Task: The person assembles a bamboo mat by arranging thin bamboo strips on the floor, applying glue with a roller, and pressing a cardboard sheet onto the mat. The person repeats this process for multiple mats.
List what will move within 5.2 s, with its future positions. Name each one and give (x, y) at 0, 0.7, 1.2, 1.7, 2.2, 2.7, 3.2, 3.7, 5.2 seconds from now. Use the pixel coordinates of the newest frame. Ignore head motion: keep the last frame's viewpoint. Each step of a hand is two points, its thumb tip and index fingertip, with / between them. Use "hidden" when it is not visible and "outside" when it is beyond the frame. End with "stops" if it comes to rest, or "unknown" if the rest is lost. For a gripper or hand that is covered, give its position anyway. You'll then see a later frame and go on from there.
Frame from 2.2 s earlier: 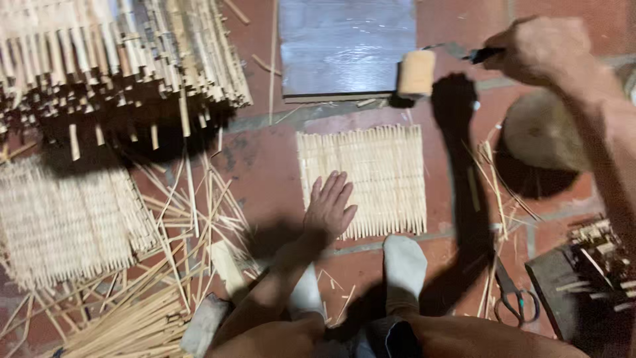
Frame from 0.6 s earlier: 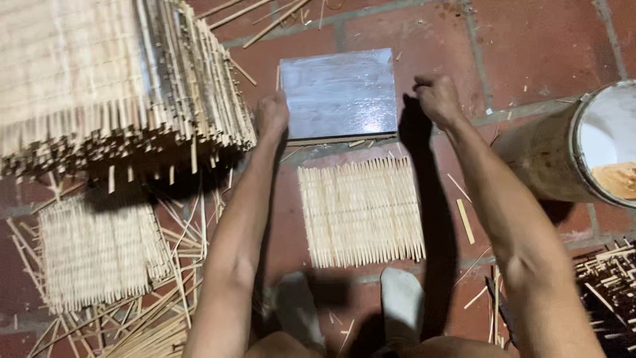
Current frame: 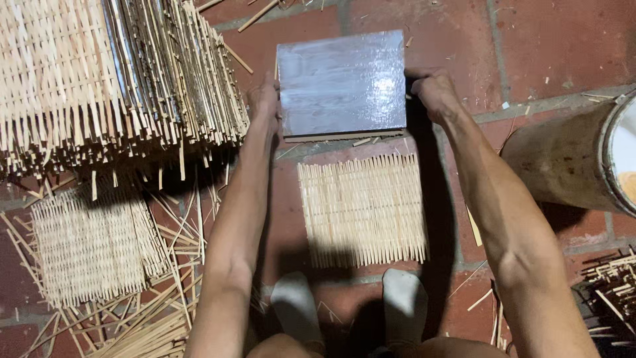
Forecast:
woven bamboo mat: (363, 211) (363, 211) (363, 211) (363, 211) (363, 211) (363, 211) (363, 211) (373, 210) (360, 194)
glue-coated cardboard sheet: (342, 85) (365, 114) (359, 190) (361, 195) (370, 188) (373, 188) (375, 190) (375, 198) hidden
left hand: (270, 60)/(286, 79) (259, 118)/(278, 127) (296, 217)/(292, 205) (305, 222)/(305, 214) (310, 214)/(308, 207) (310, 213)/(309, 207) (307, 207)/(305, 199) (308, 212)/(303, 206) (296, 222)/(280, 194)
right hand: (413, 88)/(397, 68) (495, 99)/(475, 107) (445, 223)/(434, 205) (441, 227)/(428, 205) (439, 215)/(431, 196) (439, 211)/(432, 197) (430, 190)/(431, 189) (433, 212)/(436, 208) (437, 211)/(447, 187)

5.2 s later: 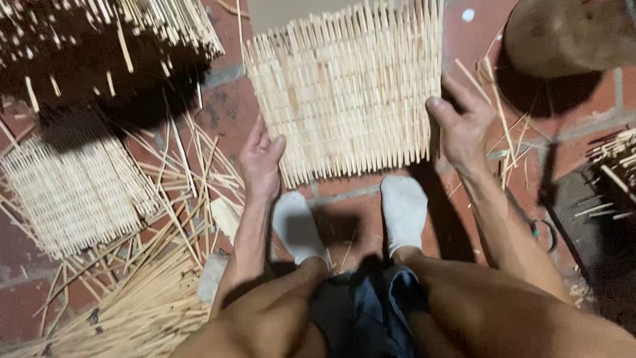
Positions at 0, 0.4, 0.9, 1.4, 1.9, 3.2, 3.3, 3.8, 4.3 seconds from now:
woven bamboo mat: (348, 94) (359, 93) (379, 86) (361, 15) hidden hidden outside outside outside
left hand: (283, 140)/(262, 113) (285, 141)/(263, 113) (300, 126)/(276, 97) (260, 73)/(232, 20) outside (116, 72)/(101, 53) (139, 82)/(124, 66) (154, 107)/(142, 103) (183, 101)/(171, 88)
right hand: (434, 102)/(444, 73) (449, 108)/(461, 77) (469, 98)/(483, 66) (511, 15)/outside outside outside outside outside (548, 5)/outside

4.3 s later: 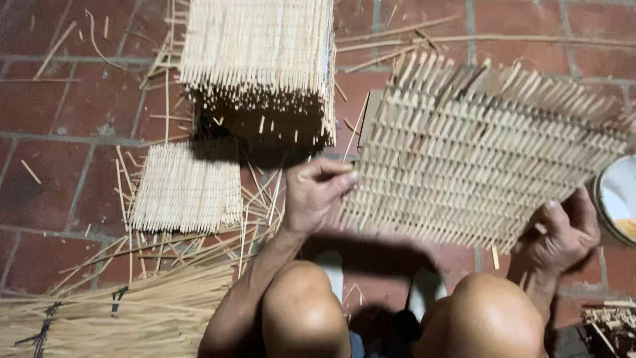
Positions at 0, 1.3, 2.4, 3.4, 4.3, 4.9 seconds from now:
woven bamboo mat: (472, 154) (305, 71) (261, 37) (281, 33) (276, 76) (276, 76)
left hand: (352, 177)/(351, 169) (190, 135)/(180, 127) unknown
right hand: (548, 208)/(570, 180) (389, 92)/(404, 60) (332, 15)/(338, 19) (338, 34)/(335, 19) (449, 186)/(447, 185) outside

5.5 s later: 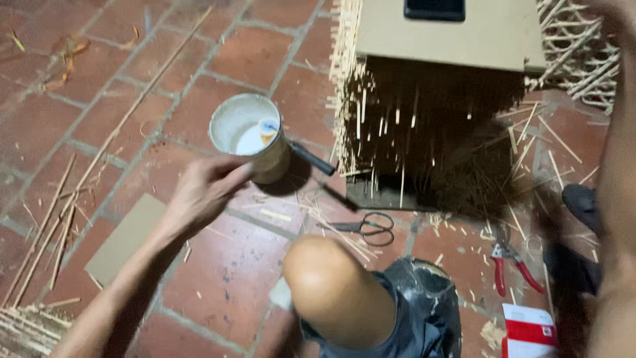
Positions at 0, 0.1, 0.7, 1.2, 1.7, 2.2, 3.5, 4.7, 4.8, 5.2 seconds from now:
thick stack of cardboard sheets: (447, 62) (447, 62) (447, 62) (447, 62) (447, 62) (447, 62) (468, 32) (259, 158) (232, 202) (225, 266)
plain cardboard sheet: (445, 30) (445, 30) (452, 53) (526, 105) (630, 182) (490, 212) (482, 210) stops
black smartphone: (434, 8) (434, 8) (440, 27) (549, 99) outside (488, 199) (481, 194) stops
left hand: (244, 168)/(246, 168) (285, 122)/(285, 128) (363, 78)/(368, 63) (351, 119)/(359, 134) (227, 210)/(233, 228) (299, 113)/(305, 122) (377, 33)/(366, 55) (168, 179)/(209, 158) (151, 225)/(188, 198) (165, 306)/(190, 279)

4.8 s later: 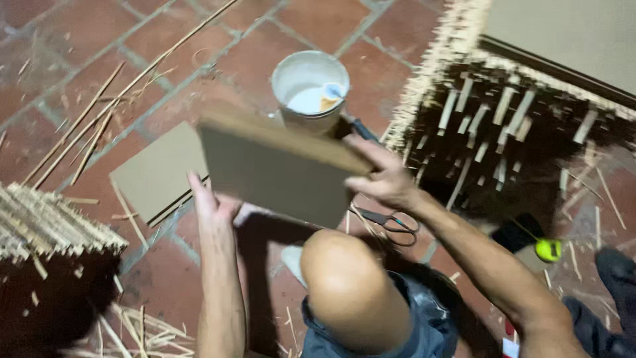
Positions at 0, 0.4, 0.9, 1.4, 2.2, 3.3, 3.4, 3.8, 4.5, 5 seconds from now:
thin stack of cardboard sheets: (161, 174) (161, 174) (161, 174) (161, 174) (161, 174) (161, 174) (161, 174) (161, 174) (157, 168) (143, 158)
thick stack of cardboard sheets: (280, 167) (244, 226) (267, 219) (161, 151) (165, 161) (162, 160) (161, 160) (161, 160) (173, 166) (172, 166)
left hand: (184, 162)/(226, 147) (171, 242)/(200, 224) (186, 237)/(206, 222) (105, 160)/(124, 174) (136, 190)/(132, 193) (162, 219)/(138, 207) (158, 214)/(129, 201) (137, 199)/(134, 204) (144, 184)/(147, 190) (135, 193)/(130, 189)
right hand: (353, 184)/(355, 140) (297, 214)/(277, 192) (299, 215)/(298, 191) (186, 125)/(191, 124) (204, 156)/(210, 140) (221, 162)/(218, 141) (220, 156)/(220, 140) (206, 145)/(217, 147) (200, 144)/(212, 143) (204, 147)/(200, 129)

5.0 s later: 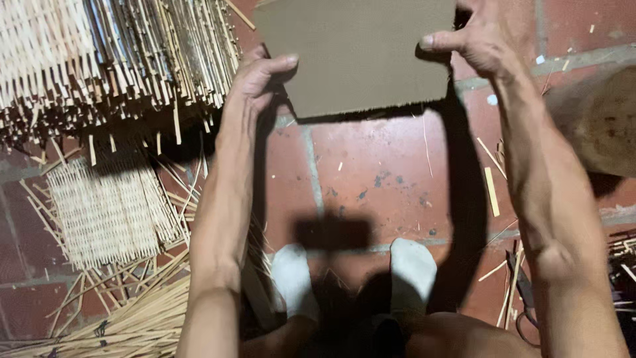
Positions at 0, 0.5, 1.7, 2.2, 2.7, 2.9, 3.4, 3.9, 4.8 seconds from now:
thin stack of cardboard sheets: (363, 55) (378, 18) (413, 147) (412, 156) (408, 141) (409, 87) (390, 29) (394, 28) (376, 10)
thick stack of cardboard sheets: (363, 55) (378, 36) (414, 159) (413, 169) (408, 154) (408, 86) (389, 27) (394, 23) (373, 3)
left hand: (298, 57)/(293, 41) (294, 71)/(276, 35) (341, 176)/(320, 141) (341, 173)/(323, 138) (336, 169)/(326, 147) (343, 138)/(339, 107) (338, 37)/(340, 41) (343, 51)/(326, 67) (299, 205)/(299, 198)
right hand: (420, 53)/(434, 13) (445, 54)/(451, 31) (471, 166)/(462, 138) (478, 169)/(463, 147) (464, 162)/(470, 129) (476, 95)/(470, 82) outside/(437, 11) (445, 1)/(459, 23) (448, 151)/(451, 152)

